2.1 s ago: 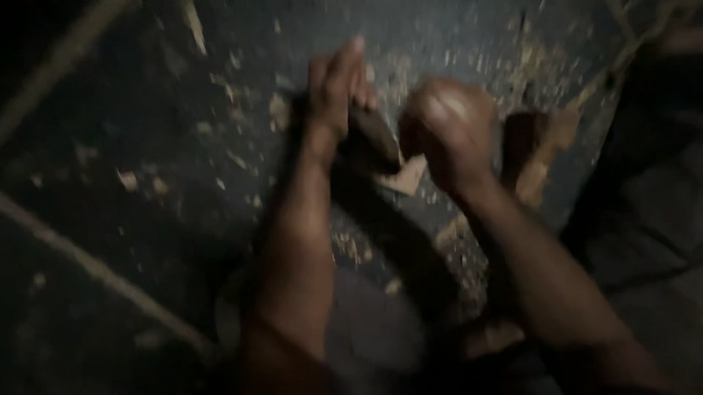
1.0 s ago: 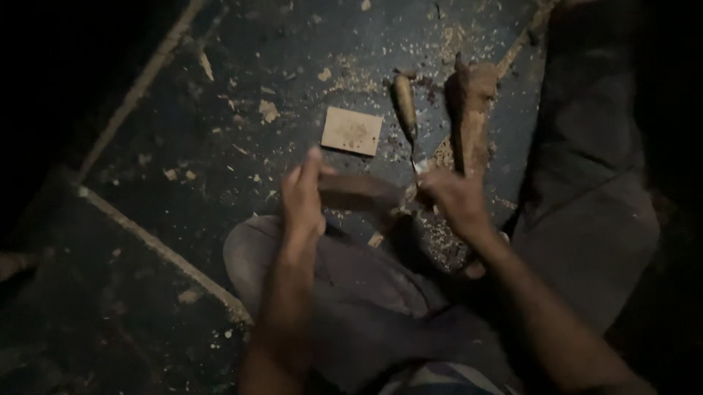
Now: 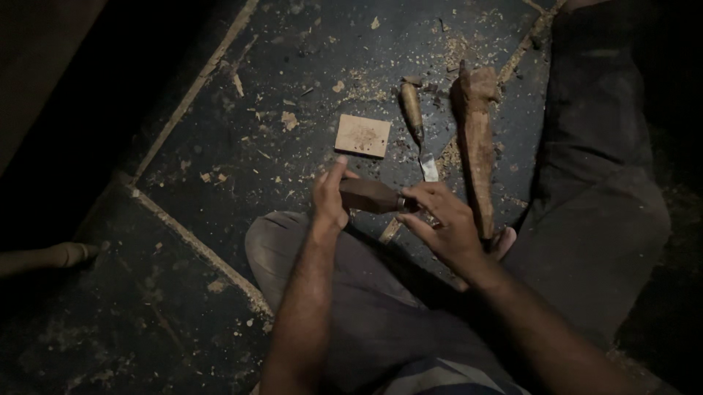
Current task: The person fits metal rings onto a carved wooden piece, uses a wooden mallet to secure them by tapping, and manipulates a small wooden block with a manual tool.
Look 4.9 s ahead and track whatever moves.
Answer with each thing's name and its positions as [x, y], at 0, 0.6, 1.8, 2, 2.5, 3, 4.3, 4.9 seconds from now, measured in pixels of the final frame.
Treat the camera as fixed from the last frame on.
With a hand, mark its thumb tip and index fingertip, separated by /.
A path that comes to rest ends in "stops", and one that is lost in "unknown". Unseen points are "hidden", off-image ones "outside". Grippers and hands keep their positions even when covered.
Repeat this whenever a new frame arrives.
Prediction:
carved wooden handle with metal rings: [370, 196] [371, 201] [400, 181] [348, 174] [331, 162] [331, 166] [324, 177] [327, 172]
wooden mallet: [478, 137] [478, 137] [478, 137] [478, 137] [478, 137] [468, 126] [358, 183] [362, 180]
left hand: [339, 160]/[351, 175] [348, 168]/[357, 182] [397, 203]/[389, 179] [355, 176]/[349, 152] [329, 169]/[313, 147] [341, 164]/[324, 150] [332, 166]/[322, 156] [333, 166]/[324, 156]
right hand: [401, 221]/[404, 190] [393, 222]/[399, 194] [422, 162]/[423, 138] [356, 174]/[347, 147] [335, 169]/[329, 143] [452, 161]/[480, 135] [407, 226]/[408, 169] [407, 221]/[410, 168]

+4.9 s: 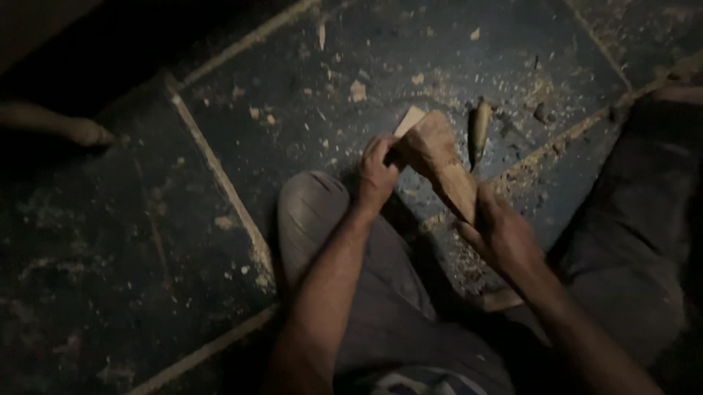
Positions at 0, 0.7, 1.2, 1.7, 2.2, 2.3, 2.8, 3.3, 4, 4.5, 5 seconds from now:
carved wooden handle with metal rings: [392, 157] [386, 165] [389, 149] [383, 148] [384, 145] [384, 151] [391, 157] [444, 217] [452, 236] [464, 233] [476, 204]
wooden mallet: [447, 171] [433, 179] [441, 168] [436, 165] [434, 165] [439, 168] [539, 175] [569, 182] stops
left hand: [400, 153]/[396, 140] [394, 155]/[392, 141] [392, 161]/[390, 144] [378, 141]/[387, 132] [387, 150]/[382, 131] [389, 149]/[385, 133] [404, 162]/[391, 142] [431, 201]/[421, 172] [427, 210]/[427, 194] [452, 229]/[438, 222] [478, 276]/[461, 236]
right hand: [461, 228]/[482, 179] [454, 232]/[473, 184] [453, 227]/[471, 179] [448, 214]/[468, 172] [459, 194]/[464, 180] [454, 221]/[463, 196] [514, 212]/[552, 191] [443, 261]/[471, 209] [477, 254]/[447, 238] [490, 236]/[451, 256] [497, 231]/[477, 203]

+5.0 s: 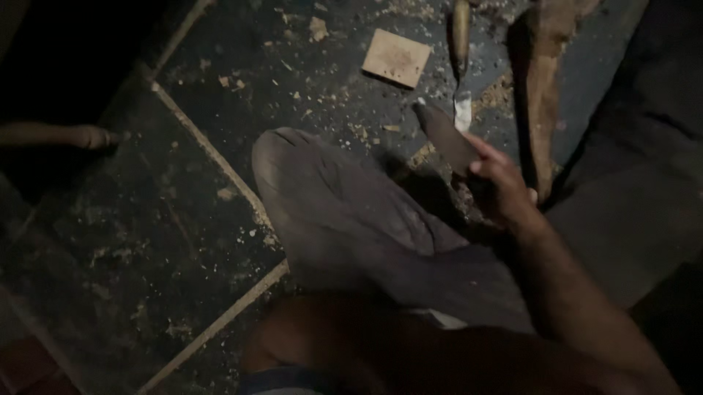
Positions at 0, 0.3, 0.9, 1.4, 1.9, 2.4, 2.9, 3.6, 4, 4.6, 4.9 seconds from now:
carved wooden handle with metal rings: [449, 139] [441, 166] [422, 153] [418, 138] [422, 139] [424, 141] [422, 147] [424, 178] [422, 176] [427, 167] [426, 163]
left hand: [426, 220]/[398, 183] [453, 188]/[427, 125] [416, 140]/[415, 124] [401, 124]/[401, 111] [410, 130]/[410, 123] [415, 131]/[413, 125] [416, 132]/[415, 130] [420, 141]/[417, 146] [419, 139]/[418, 145] [415, 131]/[414, 132] [389, 116]/[428, 117]
right hand: [471, 164]/[456, 137] [459, 172]/[464, 144] [466, 165]/[446, 174] [456, 173]/[450, 163] [466, 164]/[450, 171] [464, 163]/[456, 153] [457, 177]/[450, 171] [435, 218]/[436, 215] [435, 213]/[439, 206] [437, 198]/[442, 181] [436, 212]/[436, 214]

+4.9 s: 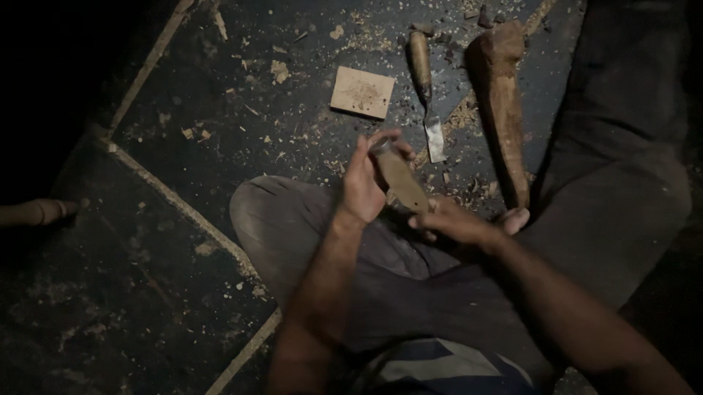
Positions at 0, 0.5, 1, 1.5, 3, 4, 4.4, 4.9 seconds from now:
carved wooden handle with metal rings: [400, 178] [410, 175] [415, 169] [404, 151] [433, 196] [405, 156] stops
left hand: [358, 138]/[398, 134] [382, 145]/[404, 136] [395, 144]/[399, 125] [368, 137]/[369, 120] [414, 183]/[419, 203] [360, 142]/[364, 131] [362, 144]/[364, 125] [363, 143]/[365, 118]
right hand: [414, 224]/[414, 223] [409, 220]/[406, 204] [422, 212]/[412, 210] [444, 175]/[439, 151] [435, 198]/[451, 174] [446, 183]/[448, 157] stops

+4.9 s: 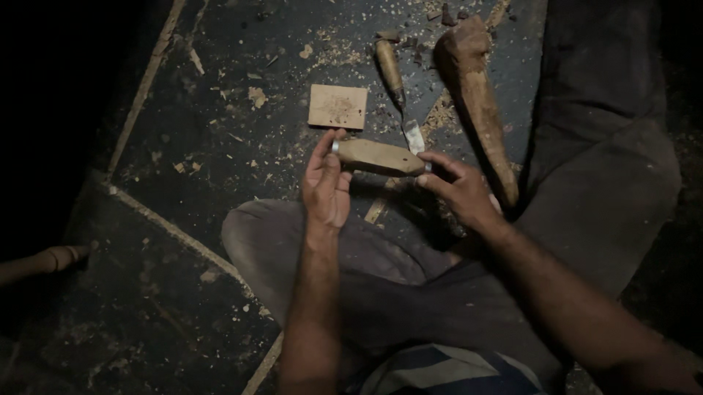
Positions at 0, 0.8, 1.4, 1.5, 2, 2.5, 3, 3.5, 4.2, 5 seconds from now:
carved wooden handle with metal rings: [379, 158] [382, 166] [376, 159] [375, 159] [375, 163] [373, 166] [386, 200] [382, 199] [384, 202] [377, 192]
left hand: [332, 154]/[332, 129] [350, 155]/[343, 131] [336, 151]/[338, 128] [335, 152]/[337, 129] [332, 151]/[345, 131] [330, 151]/[344, 133] [365, 180]/[376, 163] [358, 160]/[366, 164] [375, 169]/[379, 171] [353, 158]/[352, 159]
right hand: [421, 181]/[418, 157] [411, 193]/[417, 165] [415, 189]/[413, 167] [415, 189]/[415, 168] [405, 200]/[414, 174] [408, 199]/[406, 180] [405, 246]/[403, 238] [395, 232]/[399, 230] [393, 237]/[394, 223] [395, 223]/[394, 211]

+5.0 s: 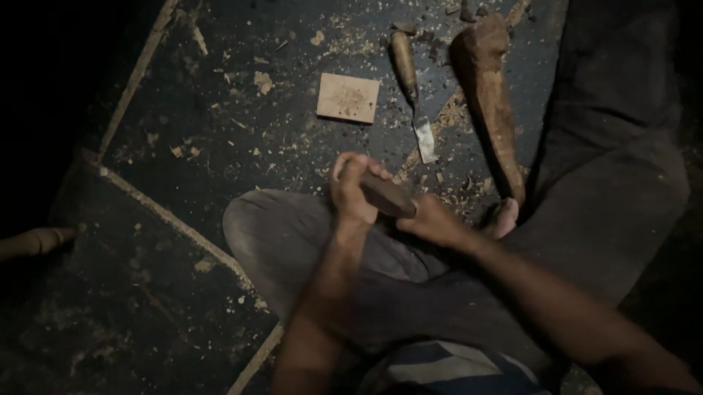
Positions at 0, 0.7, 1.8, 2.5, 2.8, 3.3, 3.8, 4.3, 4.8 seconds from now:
carved wooden handle with metal rings: [383, 193] [339, 173] [334, 133] [336, 126] [351, 134] [406, 173] [412, 171] [388, 144] [305, 119]
chisel with wooden handle: [411, 95] [411, 95] [429, 175] [418, 162] [414, 165] [408, 133] stops
left hand: [363, 157]/[362, 158] [288, 143]/[312, 147] [332, 123]/[311, 110] [303, 115]/[312, 111] [323, 118]/[323, 111] [397, 145]/[414, 170] [399, 150]/[407, 178] [370, 132]/[352, 117] [323, 124]/[303, 106]
right hand: [399, 226]/[399, 213] [403, 195]/[401, 188] [428, 190]/[431, 155] [420, 192]/[426, 163] [409, 190]/[426, 150] [410, 185]/[424, 158] [413, 181]/[431, 153] [412, 181]/[423, 155] [487, 139]/[521, 123]

